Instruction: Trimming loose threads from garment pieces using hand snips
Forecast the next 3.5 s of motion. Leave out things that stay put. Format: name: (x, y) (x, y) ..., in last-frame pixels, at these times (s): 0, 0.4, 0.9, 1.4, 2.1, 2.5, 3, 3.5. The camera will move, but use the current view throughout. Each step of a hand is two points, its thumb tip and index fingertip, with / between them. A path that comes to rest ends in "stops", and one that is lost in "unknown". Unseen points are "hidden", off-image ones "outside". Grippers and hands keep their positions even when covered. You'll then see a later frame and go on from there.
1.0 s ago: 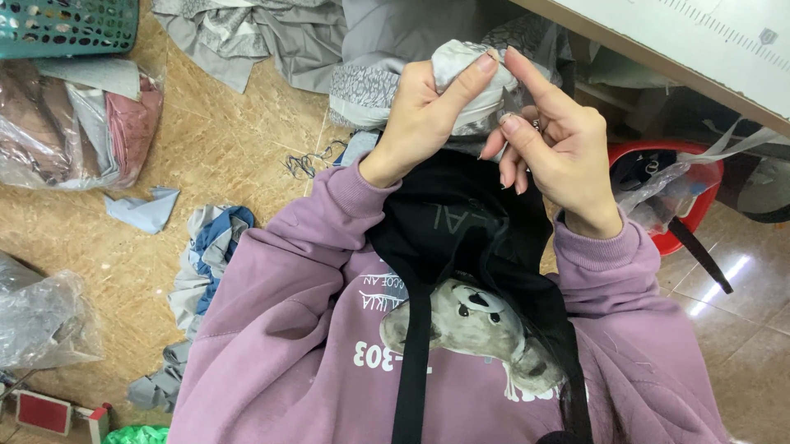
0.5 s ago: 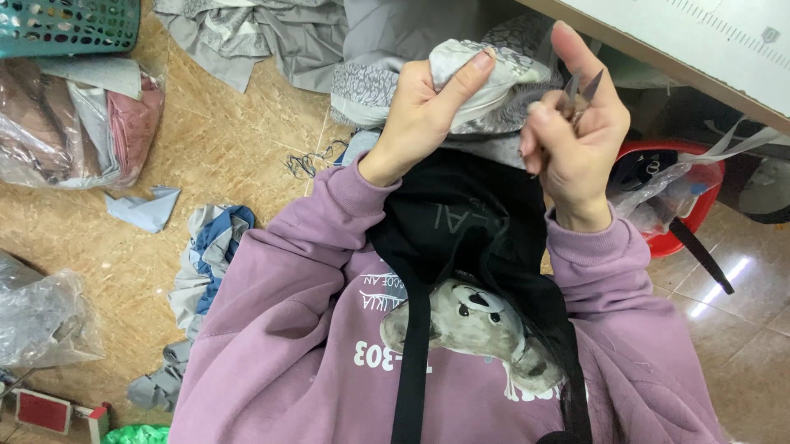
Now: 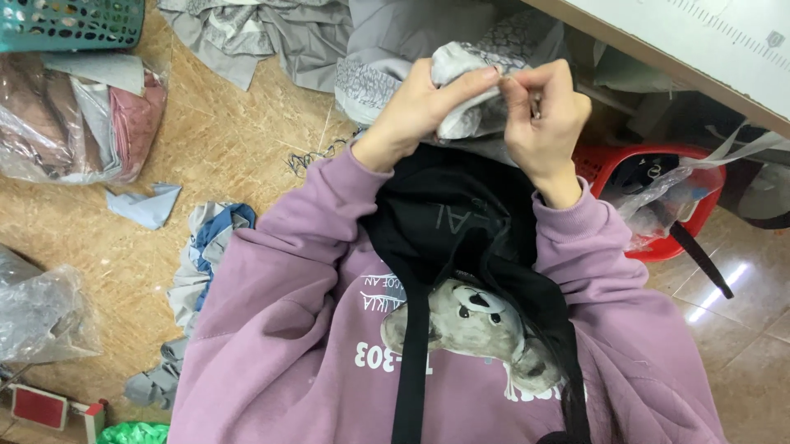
grey patterned garment piece: (469, 92) (470, 89) (464, 92) (463, 81) stops
small metal thread snips: (535, 104) (507, 127) (541, 82) (539, 87) (537, 95) (508, 99) (509, 107) (505, 101)
left hand: (491, 75)/(490, 84) (462, 102)/(464, 106) (434, 89)/(425, 114) (452, 120)/(440, 130) (447, 106)/(439, 120) (454, 99)/(439, 110) (442, 87)/(432, 105) (440, 83)/(433, 104)
right hand: (511, 76)/(520, 84) (492, 107)/(482, 112) (496, 77)/(503, 81) (492, 104)/(487, 105) (486, 87)/(489, 97) (481, 90)/(483, 93) (477, 83)/(473, 82) (491, 88)/(488, 84)

